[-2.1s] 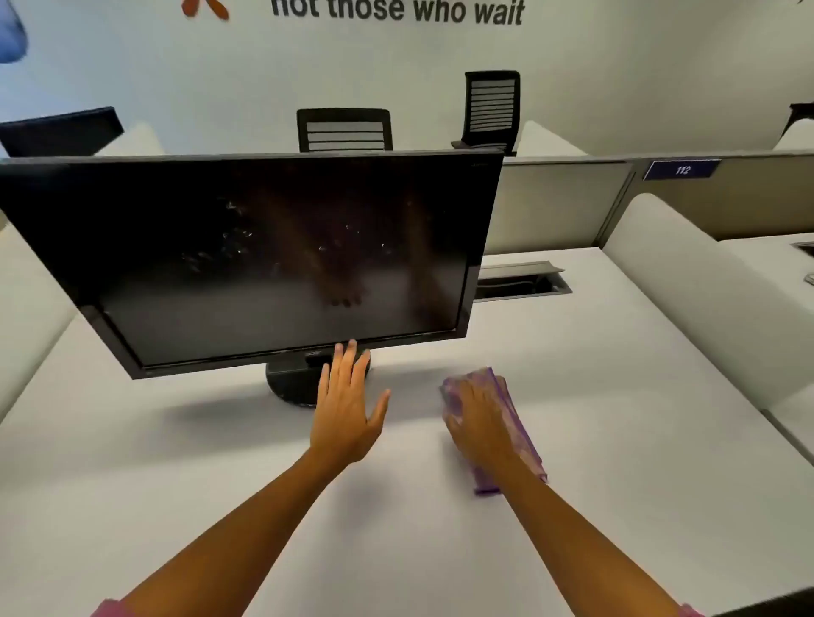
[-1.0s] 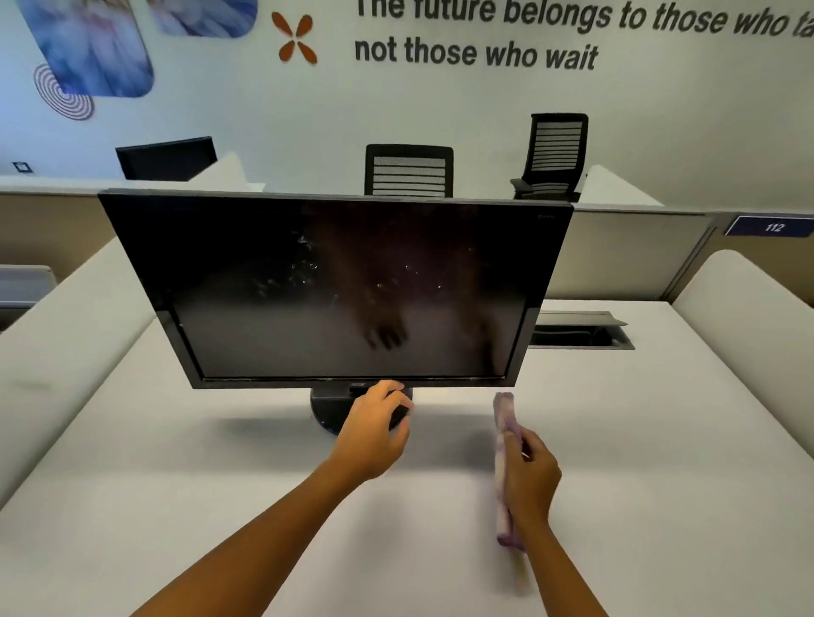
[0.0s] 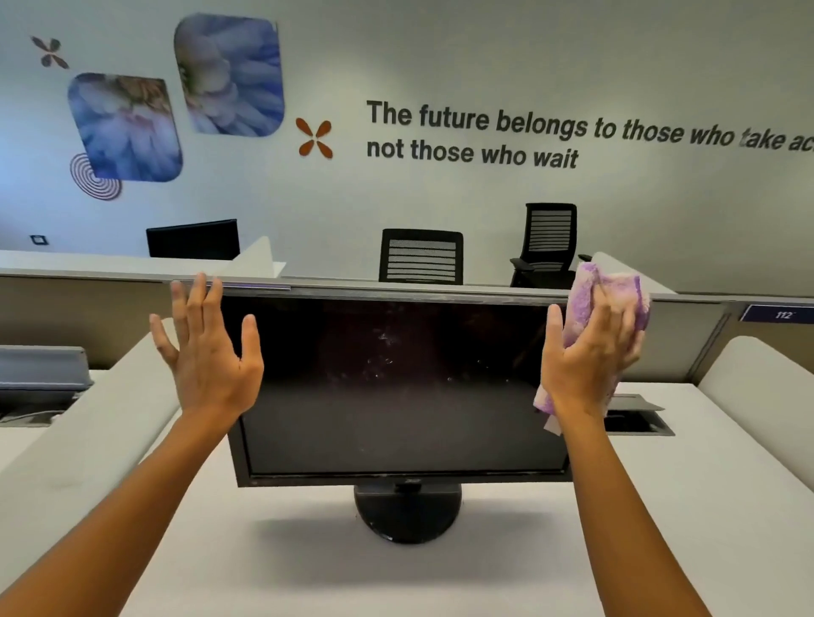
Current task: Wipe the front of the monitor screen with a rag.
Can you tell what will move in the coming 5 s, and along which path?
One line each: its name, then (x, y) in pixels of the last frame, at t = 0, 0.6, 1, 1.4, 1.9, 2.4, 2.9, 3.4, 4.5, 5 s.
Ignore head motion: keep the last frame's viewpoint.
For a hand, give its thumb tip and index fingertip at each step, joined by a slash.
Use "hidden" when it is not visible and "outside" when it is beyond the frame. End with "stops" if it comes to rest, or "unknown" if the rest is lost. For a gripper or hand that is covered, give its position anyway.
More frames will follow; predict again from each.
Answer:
light purple patterned rag: (595, 333) (545, 337) (454, 334) (368, 330) (285, 318) (268, 334) (385, 365) (618, 348) (464, 336) (349, 325)
left hand: (246, 318)/(215, 278) (231, 313)/(204, 274) (213, 336)/(196, 271) (199, 336)/(181, 271) (171, 330)/(151, 288) (162, 331)/(135, 285) (262, 324)/(232, 278) (299, 328)/(264, 281) (276, 340)/(248, 286) (220, 346)/(180, 301)
right hand: (562, 309)/(597, 289) (520, 305)/(530, 287) (417, 303)/(427, 282) (317, 304)/(328, 281) (231, 307)/(232, 280) (232, 364)/(199, 341) (389, 335)/(373, 310) (624, 321)/(625, 302) (433, 315)/(444, 286) (306, 324)/(299, 284)

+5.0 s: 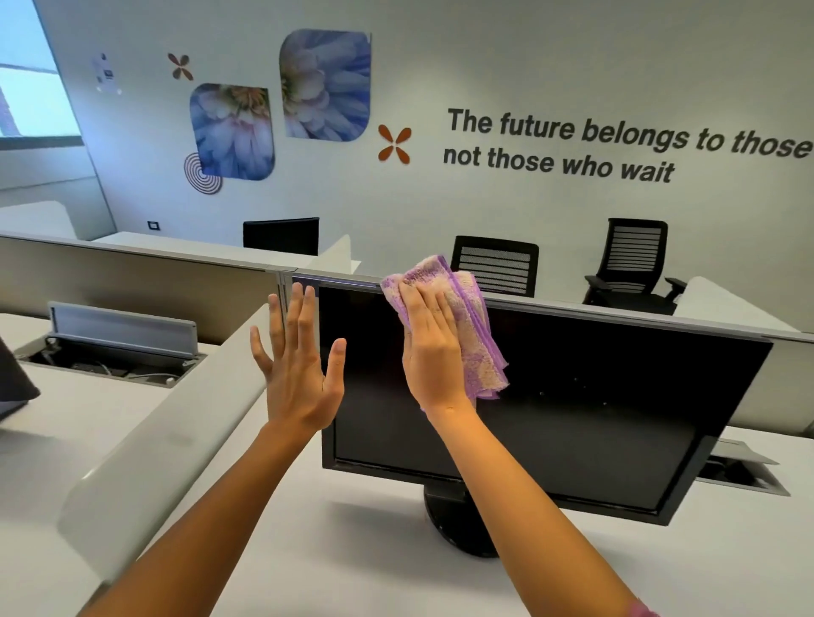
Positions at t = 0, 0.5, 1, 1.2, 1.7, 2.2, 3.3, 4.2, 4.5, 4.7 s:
light purple patterned rag: (450, 328) (396, 334) (479, 366) (527, 378) (676, 415) (694, 434) (571, 434) (558, 426) (601, 451) (657, 407)
left hand: (337, 335)/(306, 290) (317, 339)/(284, 296) (435, 331)/(412, 280) (481, 338)/(457, 285) (565, 342)/(542, 284) (555, 344)/(533, 289) (552, 336)/(531, 285) (559, 342)/(534, 290) (564, 345)/(532, 291) (565, 344)/(532, 290)
right hand: (408, 323)/(408, 285) (367, 340)/(344, 305) (455, 368)/(446, 331) (509, 375)/(505, 335) (651, 398)/(674, 358) (657, 417)/(669, 388) (530, 457)/(527, 415) (521, 441)/(517, 405) (573, 450)/(574, 410) (621, 393)/(660, 356)

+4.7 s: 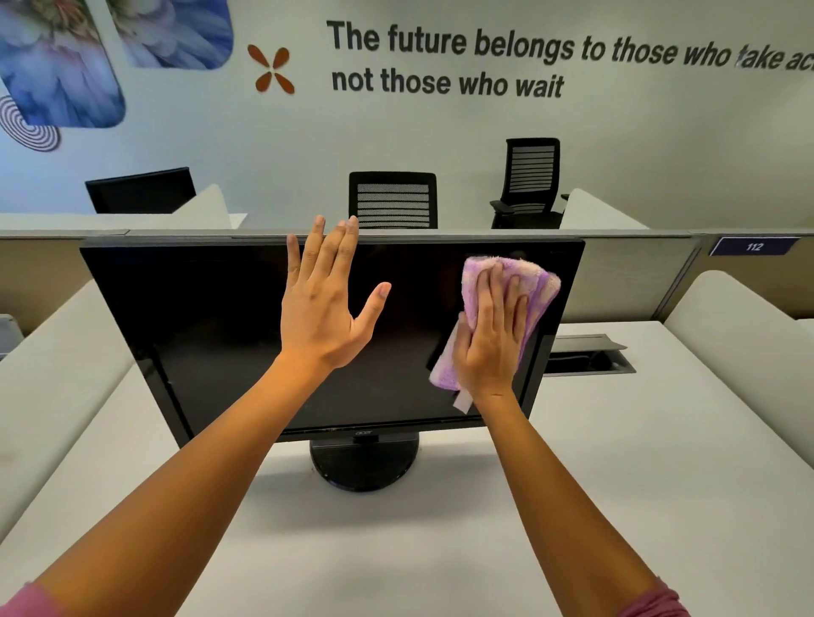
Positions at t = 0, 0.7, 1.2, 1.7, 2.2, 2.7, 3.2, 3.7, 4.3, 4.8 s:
light purple patterned rag: (493, 322) (439, 322) (541, 331) (522, 423) (521, 459) (484, 462) (409, 477) (504, 460) (442, 466) (380, 463)
right hand: (465, 314)/(491, 271) (424, 311)/(422, 269) (526, 318)/(536, 288) (505, 426)/(511, 393) (508, 449)/(512, 421) (465, 442)/(467, 424) (385, 438)/(391, 422) (473, 452)/(470, 417) (391, 462)/(403, 432) (352, 469)/(334, 428)

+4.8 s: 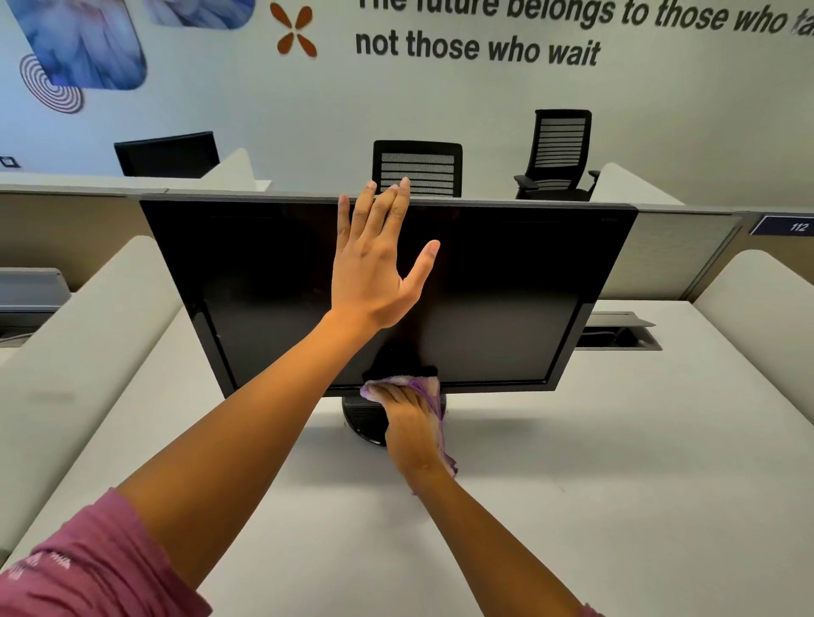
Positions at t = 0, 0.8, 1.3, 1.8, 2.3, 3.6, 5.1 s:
light purple patterned rag: (413, 420) (432, 439) (373, 442) (378, 429) (415, 336) (326, 365) (452, 300)
left hand: (428, 237)/(398, 182) (238, 210)/(193, 161) (224, 219)/(200, 178) (227, 218)/(203, 177) (225, 219)/(203, 178) stops
right hand: (386, 424)/(370, 385) (406, 448)/(413, 390) (343, 491)/(343, 413) (407, 400)/(403, 377) (392, 321)/(395, 295) (304, 377)/(264, 354) (447, 297)/(415, 271)

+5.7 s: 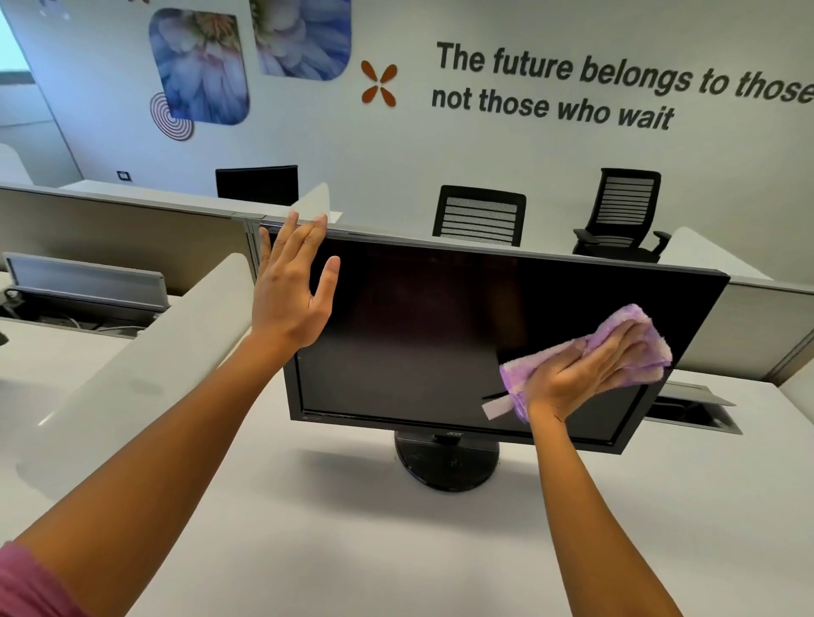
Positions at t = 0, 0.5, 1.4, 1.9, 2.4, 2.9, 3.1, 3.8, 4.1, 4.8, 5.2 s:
light purple patterned rag: (585, 361) (463, 320) (348, 316) (364, 406) (359, 314) (354, 335) (356, 374) (358, 425) (360, 429) (440, 450) (490, 473)
left hand: (329, 256)/(319, 217) (323, 259)/(321, 216) (262, 243)/(273, 212) (268, 252)/(272, 215) (268, 250)/(257, 206) (278, 258)/(272, 214) (287, 260)/(275, 214) (293, 265)/(271, 219) stops
right hand: (584, 336)/(626, 324) (436, 316)/(453, 273) (328, 311)/(291, 284) (338, 412)/(309, 399) (343, 304)/(308, 275) (332, 325)/(297, 300) (335, 379)/(297, 352) (337, 436)/(308, 422) (337, 442)/(312, 425) (439, 433)/(399, 409) (485, 454)/(456, 429)

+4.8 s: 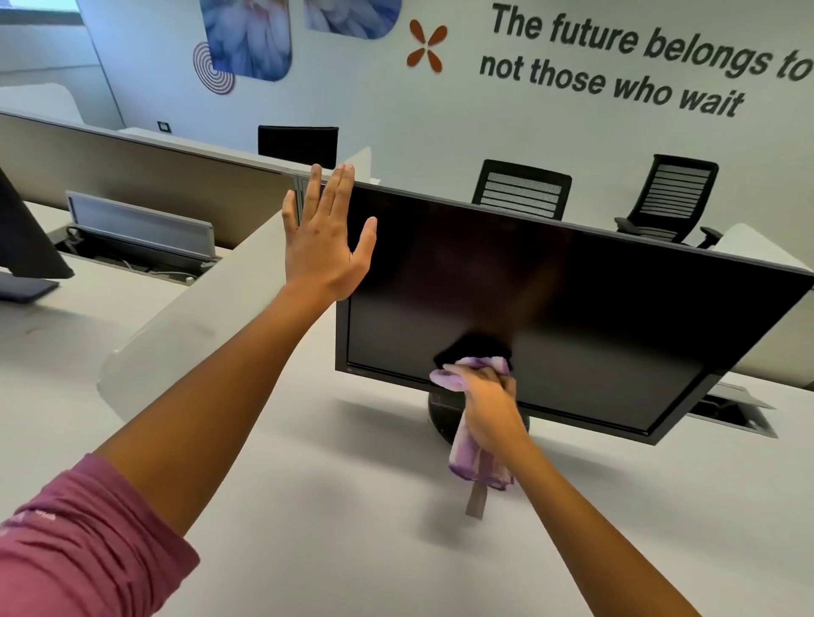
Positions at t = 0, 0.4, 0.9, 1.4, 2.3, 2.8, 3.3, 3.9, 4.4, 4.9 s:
light purple patterned rag: (478, 416) (525, 443) (442, 429) (428, 447) (405, 425) (379, 433) (422, 431) (394, 422) (379, 417) (380, 385)
right hand: (479, 400)/(441, 374) (521, 425)/(494, 398) (431, 411)/(420, 388) (431, 429)/(418, 403) (401, 423)/(383, 385) (376, 418)/(345, 399) (411, 418)/(422, 387) (390, 412)/(381, 380) (363, 424)/(353, 380) (388, 359)/(383, 349)

